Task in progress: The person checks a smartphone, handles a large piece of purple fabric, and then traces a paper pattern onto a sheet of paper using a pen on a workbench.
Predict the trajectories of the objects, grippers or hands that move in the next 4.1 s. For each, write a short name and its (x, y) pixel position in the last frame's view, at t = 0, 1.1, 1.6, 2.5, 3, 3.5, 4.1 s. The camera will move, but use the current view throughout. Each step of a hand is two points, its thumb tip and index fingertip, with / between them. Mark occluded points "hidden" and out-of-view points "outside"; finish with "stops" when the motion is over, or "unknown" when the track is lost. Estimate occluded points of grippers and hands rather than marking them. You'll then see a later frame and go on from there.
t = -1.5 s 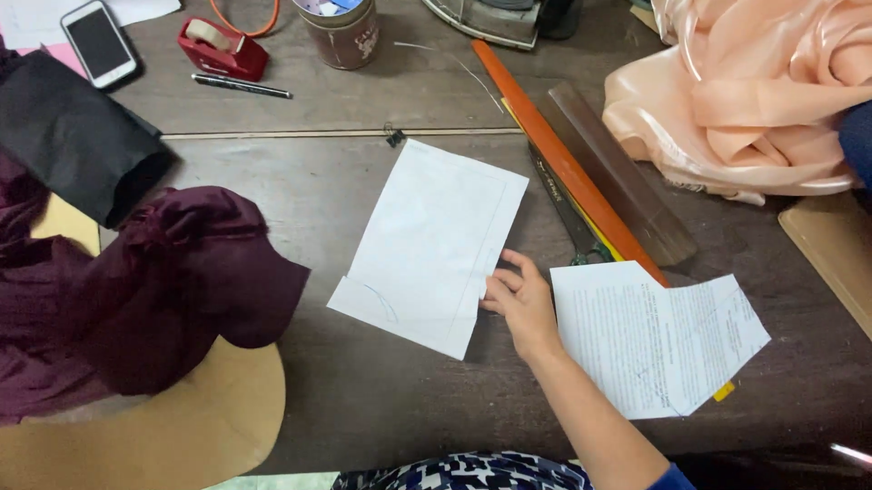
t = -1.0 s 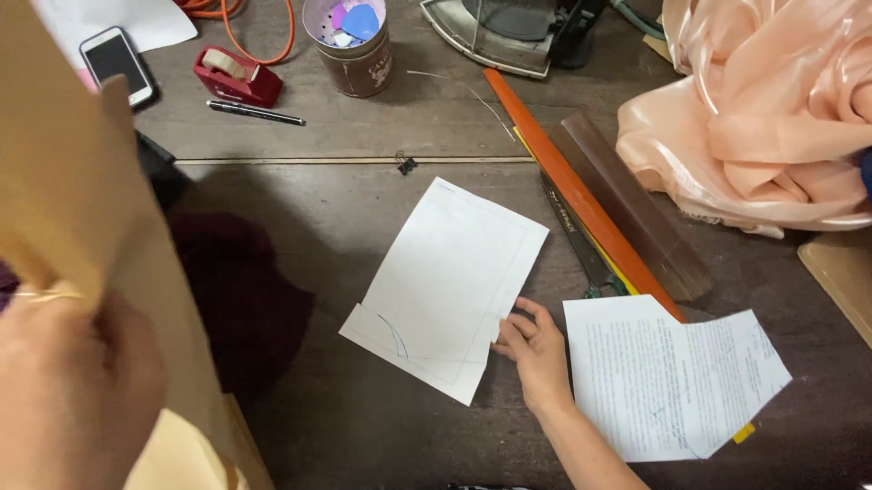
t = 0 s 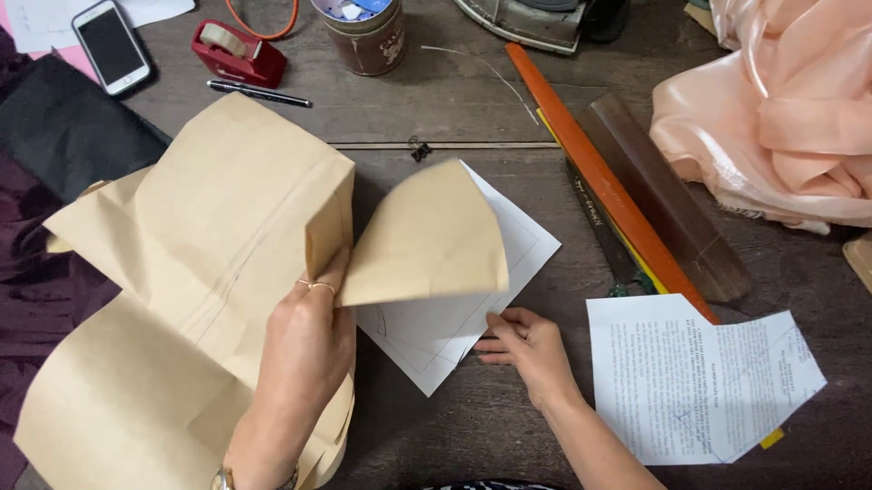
white paper sheet with drawn lines: (443, 320) (535, 300) (458, 278) stops
large folded brown paper sheet: (198, 293) (276, 245) (282, 284) (216, 306) (166, 322) (204, 299) (222, 284)
cut brown paper pattern piece: (425, 245) (457, 235) (492, 275) (447, 309) (447, 310) (451, 306) (446, 314)
left hand: (335, 310)/(344, 246) (372, 325)/(391, 284) (424, 351)/(429, 345) unknown
right hand: (490, 319)/(487, 320) (496, 195)/(486, 203) (529, 256)/(525, 261) (534, 299)/(543, 294) (529, 296)/(545, 304) (526, 301)/(544, 305) (521, 305)/(545, 308)

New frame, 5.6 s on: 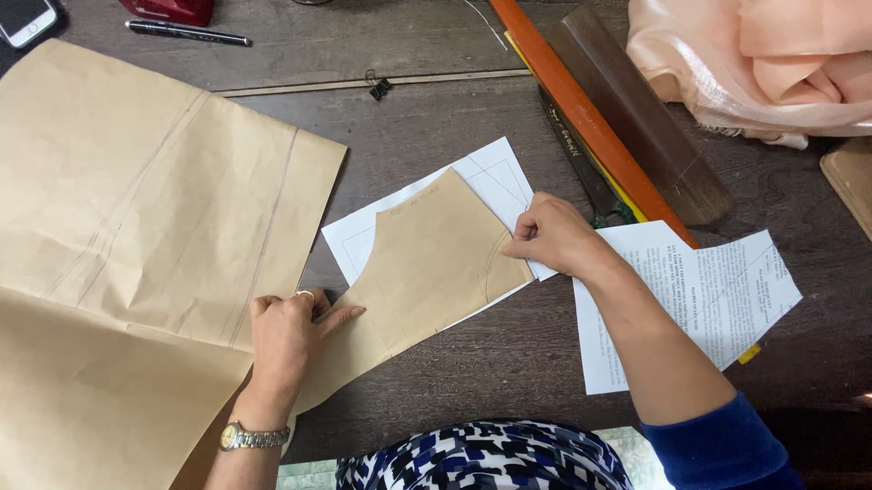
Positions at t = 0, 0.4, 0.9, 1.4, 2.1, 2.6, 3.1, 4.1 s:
left hand: (358, 309)/(326, 325) (360, 311)/(326, 325) (345, 313)/(324, 325) (358, 304)/(340, 312) stops
right hand: (510, 252)/(521, 249) (544, 201)/(542, 197) (524, 209)/(520, 209) (517, 239)/(520, 230) (520, 248)/(528, 250) stops

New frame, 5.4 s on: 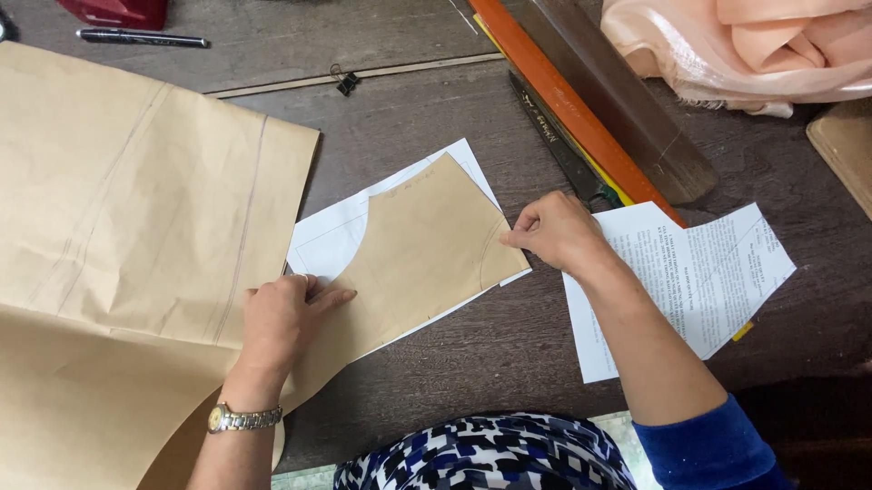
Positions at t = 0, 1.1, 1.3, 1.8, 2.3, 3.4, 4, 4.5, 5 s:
right hand: (510, 238)/(515, 238) (506, 242)/(512, 222) (506, 245)/(495, 217) (519, 259)/(495, 220) (520, 263)/(495, 212) stops

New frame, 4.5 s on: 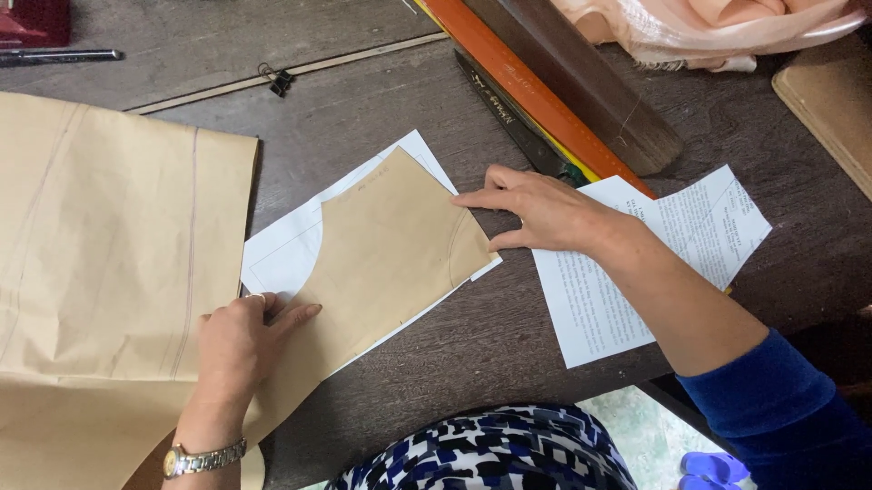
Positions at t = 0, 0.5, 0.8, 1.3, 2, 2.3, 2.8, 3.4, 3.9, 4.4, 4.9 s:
cut brown paper pattern piece: (372, 259) (373, 259) (374, 255) (379, 251) (383, 244) (382, 244) (368, 291) (390, 252) (379, 241) (373, 244) (367, 247)
black pen: (59, 56) (59, 56) (59, 56) (59, 56) (59, 56) (59, 56) (56, 64) (433, 34) (537, 161) (489, 107) (453, 89)
black pen cap with silver clip: (14, 59) (14, 59) (14, 59) (14, 59) (14, 59) (14, 59) (8, 65) outside (519, 114) (468, 74) (430, 63)
left hand: (312, 307)/(286, 325) (310, 305)/(286, 323) (310, 305)/(280, 325) (306, 311)/(350, 256) (409, 288)/(451, 250) (427, 278)/(463, 254) (462, 241)/(482, 221) (447, 271)/(481, 255) (412, 264)/(465, 250) (403, 266)/(462, 250) (404, 273)/(463, 256)
right hand: (495, 250)/(457, 206) (494, 252)/(457, 208) (493, 251)/(455, 207) (494, 247)/(454, 201) (496, 253)/(461, 212) (490, 247)/(459, 206) (125, 97)/(124, 95) (419, 107)/(411, 82) (540, 144)/(516, 153) (487, 95)/(477, 118) (443, 76)/(438, 95)

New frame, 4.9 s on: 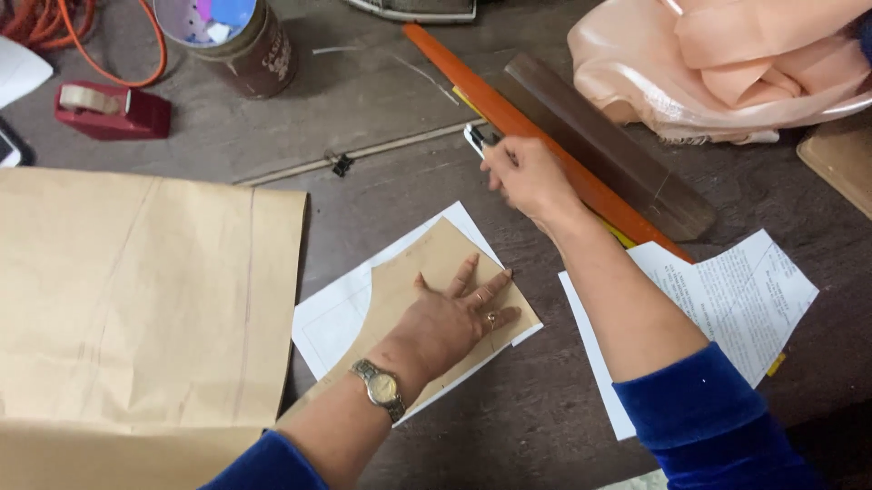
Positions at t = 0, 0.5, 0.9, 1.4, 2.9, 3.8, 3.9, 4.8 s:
cut brown paper pattern piece: (416, 306) (418, 306) (420, 309) (424, 305) (431, 308) (431, 305) (431, 305) (440, 301)
black pen: (496, 161) (496, 158) (541, 188) (597, 358) (577, 371) (582, 366) stops
black pen cap with silver clip: (476, 139) (469, 134) (475, 163) stops
left hand: (452, 332)/(508, 315) (445, 332)/(506, 313) (443, 332)/(504, 316) (442, 332)/(513, 314) (465, 353)/(519, 322) (485, 352)/(536, 317) (483, 351)/(537, 317) (487, 345)/(510, 311)
right hand: (488, 150)/(483, 166) (485, 147)/(476, 163) (542, 189)/(530, 167) (558, 334)/(557, 322) (547, 346)/(549, 337) stops

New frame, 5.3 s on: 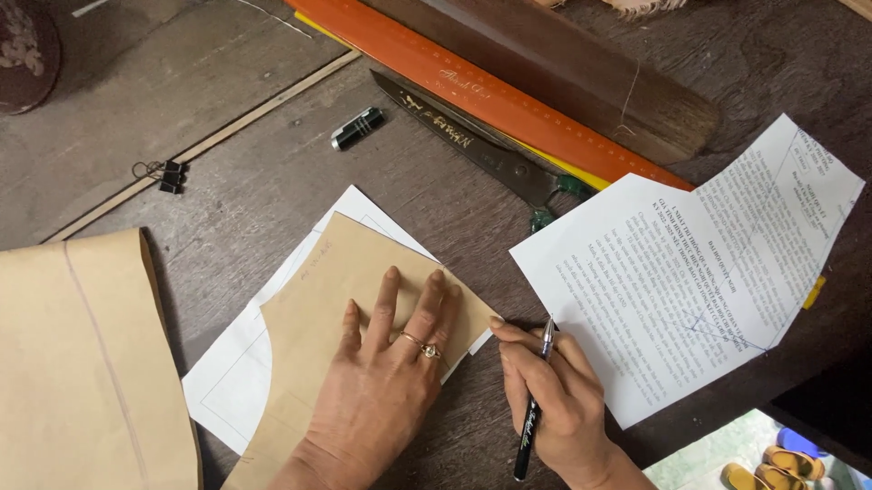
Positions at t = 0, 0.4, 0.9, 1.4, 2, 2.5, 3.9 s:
black pen: (534, 399) (535, 401) (536, 400) (498, 385) (464, 367) stops
left hand: (434, 352)/(452, 288) (434, 370)/(474, 313) (438, 366)/(487, 319) (445, 365)/(469, 323) (356, 323)/(314, 286) (339, 303)/(299, 294) (340, 298)/(284, 323)
right hand: (508, 354)/(502, 349) (505, 356)/(503, 351) (506, 356)/(503, 350) (474, 345)/(465, 327) (424, 345)/(429, 325) (426, 342)/(433, 327) (427, 340)/(436, 326)

